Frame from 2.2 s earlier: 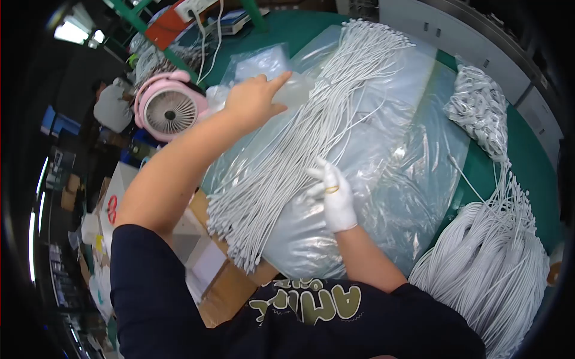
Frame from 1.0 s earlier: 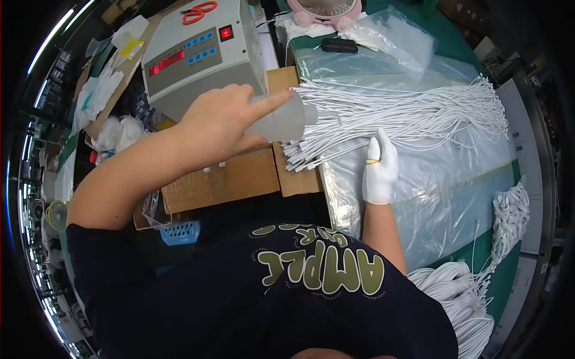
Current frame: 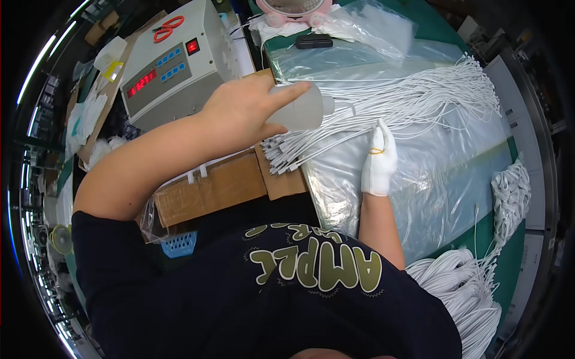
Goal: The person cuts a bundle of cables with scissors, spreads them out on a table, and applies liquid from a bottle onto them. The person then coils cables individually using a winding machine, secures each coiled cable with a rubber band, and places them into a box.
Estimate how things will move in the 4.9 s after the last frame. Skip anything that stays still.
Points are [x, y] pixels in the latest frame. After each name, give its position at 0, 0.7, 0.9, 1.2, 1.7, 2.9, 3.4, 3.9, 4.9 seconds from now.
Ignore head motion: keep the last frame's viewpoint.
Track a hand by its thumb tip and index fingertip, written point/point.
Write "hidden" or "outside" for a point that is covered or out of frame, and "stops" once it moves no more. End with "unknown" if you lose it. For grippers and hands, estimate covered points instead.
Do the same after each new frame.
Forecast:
translucent squeeze bottle: [298, 106] [464, 63] [484, 59] [477, 48] [324, 63] [427, 196] stops
white cable: hidden hidden hidden hidden hidden hidden hidden [265, 152] [212, 165]
left hand: [275, 128]/[310, 85] [452, 74]/[465, 49] [473, 67]/[481, 44] [468, 57]/[475, 33] [309, 80]/[324, 39] [180, 189]/[180, 185] [178, 147]/[178, 135] [182, 142]/[181, 132] [177, 177]/[173, 171]
right hand: [377, 129]/[381, 120] [380, 129]/[382, 121] [380, 128]/[382, 120] [386, 127]/[387, 120] [378, 128]/[371, 117] [292, 112]/[305, 86] [293, 124]/[304, 112] [248, 137]/[255, 135] [204, 164]/[209, 162]

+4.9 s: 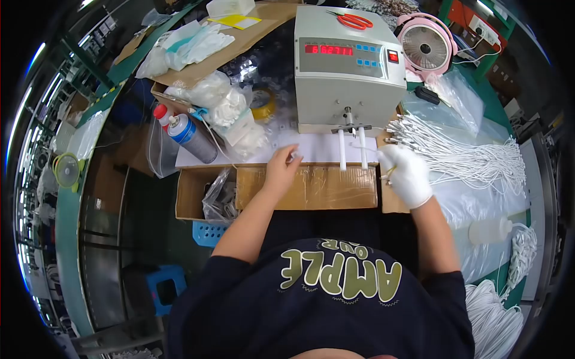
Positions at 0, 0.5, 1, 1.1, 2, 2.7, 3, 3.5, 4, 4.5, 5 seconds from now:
white cable: [388, 162] [373, 141] [355, 147] [355, 147] [365, 193] [340, 200] [340, 203] [327, 199] [219, 188] hidden hidden
white cable: hidden hidden hidden hidden hidden hidden hidden hidden [420, 185] [376, 154] [361, 140]
small clear band: [294, 155] [292, 170] [301, 160] [304, 152] [361, 187] hidden hidden hidden hidden hidden hidden
left hand: [297, 159]/[295, 151] [296, 174]/[295, 163] [306, 164]/[304, 151] [308, 156]/[306, 144] [358, 194]/[368, 182] [340, 203]/[341, 189] [337, 209]/[340, 194] [330, 196]/[335, 192] [232, 194]/[231, 188] [285, 166]/[282, 153] [282, 162]/[280, 154]
right hand: [381, 157]/[382, 157] [383, 147]/[384, 146] [375, 165]/[373, 158] [357, 164]/[361, 155] [358, 197]/[367, 189] [334, 206]/[338, 197] [332, 211]/[337, 201] [338, 202]/[336, 181] [419, 185]/[425, 185] [377, 156]/[378, 153] [383, 148]/[385, 147]

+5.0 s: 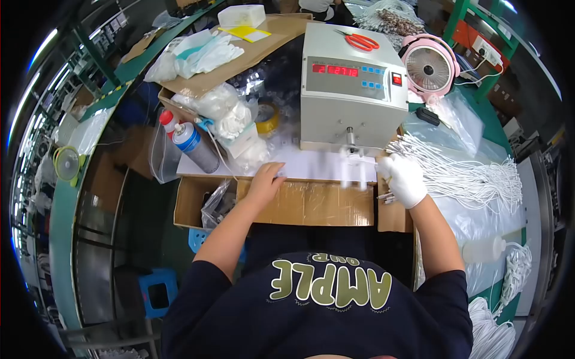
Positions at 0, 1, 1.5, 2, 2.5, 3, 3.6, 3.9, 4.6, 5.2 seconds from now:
white cable: [361, 161] [350, 182] [354, 217] [342, 220] [336, 223] [248, 191] hidden hidden hidden hidden
white cable: hidden hidden hidden hidden hidden hidden [373, 171] [362, 156] [352, 165] [351, 189]
left hand: [283, 177]/[281, 169] [368, 175]/[370, 167] [350, 221]/[359, 209] [340, 225]/[347, 211] [335, 226]/[339, 213] [249, 196]/[246, 184] [292, 159]/[297, 145] [297, 163]/[296, 151] [293, 177]/[291, 164] [366, 183]/[372, 176]
right hand: [382, 169]/[384, 168] [342, 177]/[341, 170] [348, 223]/[356, 217] [336, 228]/[341, 219] [333, 227]/[339, 217] [390, 199]/[392, 197] [377, 177]/[377, 173] [371, 166]/[370, 161] [375, 185]/[371, 174] [352, 179]/[346, 172]

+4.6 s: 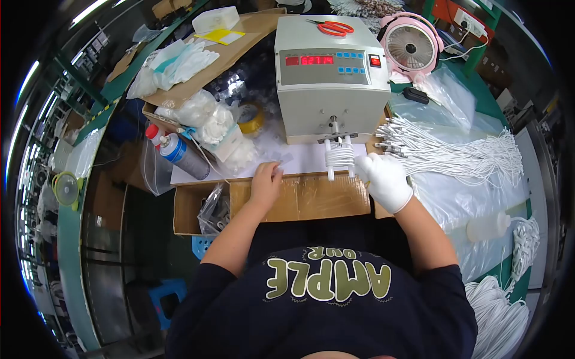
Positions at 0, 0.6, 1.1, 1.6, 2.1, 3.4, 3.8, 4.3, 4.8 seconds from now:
white cable: [340, 154] [344, 179] [347, 210] [337, 210] [329, 213] [245, 195] stops
white cable: hidden hidden hidden hidden hidden [347, 141] [351, 153] [338, 155] [353, 200]
left hand: [283, 174]/[279, 161] [354, 171]/[360, 163] [343, 217]/[354, 204] [336, 214]/[340, 199] [328, 215]/[331, 202] [295, 179]/[294, 167] [296, 181]/[291, 168] [321, 149]/[318, 136] [345, 193]/[354, 186]
right hand: [365, 172]/[359, 162] [340, 169]/[333, 162] [343, 216]/[350, 206] [333, 216]/[338, 205] [329, 220]/[338, 208] [358, 151]/[357, 146] [376, 159]/[380, 157] [337, 157]/[327, 158] [341, 206]/[347, 190]

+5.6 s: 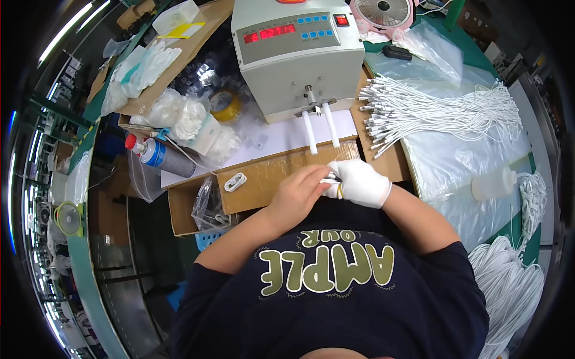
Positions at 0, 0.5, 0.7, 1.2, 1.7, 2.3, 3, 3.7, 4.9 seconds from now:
white cable: [330, 179] [313, 174] [253, 168] [242, 175] [242, 175] [242, 175] [242, 175] [242, 175] hidden
white cable: hidden hidden hidden [348, 140] [330, 115] [321, 126] [337, 160] [328, 178] hidden
left hand: [327, 185]/[330, 169] [313, 176]/[320, 168] [256, 175]/[255, 160] [273, 151]/[265, 138] [287, 162]/[287, 147] [280, 140]/[273, 130] [330, 162]/[335, 157] [325, 182]/[328, 165] [260, 242]/[259, 231]
right hand: [322, 187]/[328, 180] [326, 167]/[324, 162] [395, 111]/[402, 112] [349, 139]/[351, 138] [351, 120]/[352, 118] [336, 143]/[342, 139] [329, 174]/[328, 164] [322, 184]/[328, 174] [394, 131]/[398, 113]

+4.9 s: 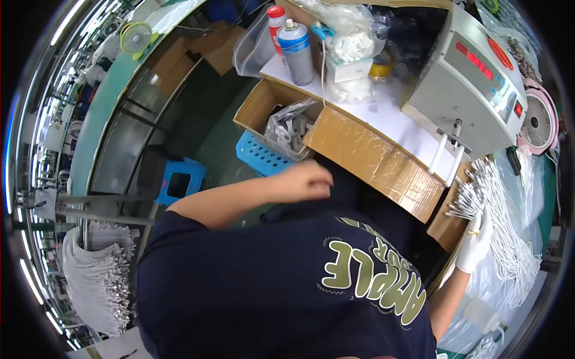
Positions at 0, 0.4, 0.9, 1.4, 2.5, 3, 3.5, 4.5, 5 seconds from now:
white cable: hidden hidden hidden [471, 223] [467, 176] [449, 160] [446, 156] [431, 202] [422, 209]
left hand: [323, 195]/[328, 185] [324, 196]/[320, 196] [349, 220]/[344, 217] [379, 131]/[378, 116] [379, 140]/[387, 130] [385, 142]/[393, 132] [449, 142]/[455, 127] [426, 202]/[440, 192] [418, 212]/[433, 203]
right hand: [480, 214]/[491, 206] [469, 219]/[476, 215] [473, 219]/[476, 220] [477, 217]/[479, 220] [470, 184]/[474, 190] [444, 180]/[452, 169] [452, 153]/[449, 143] [420, 204]/[426, 197] [409, 208]/[420, 201]

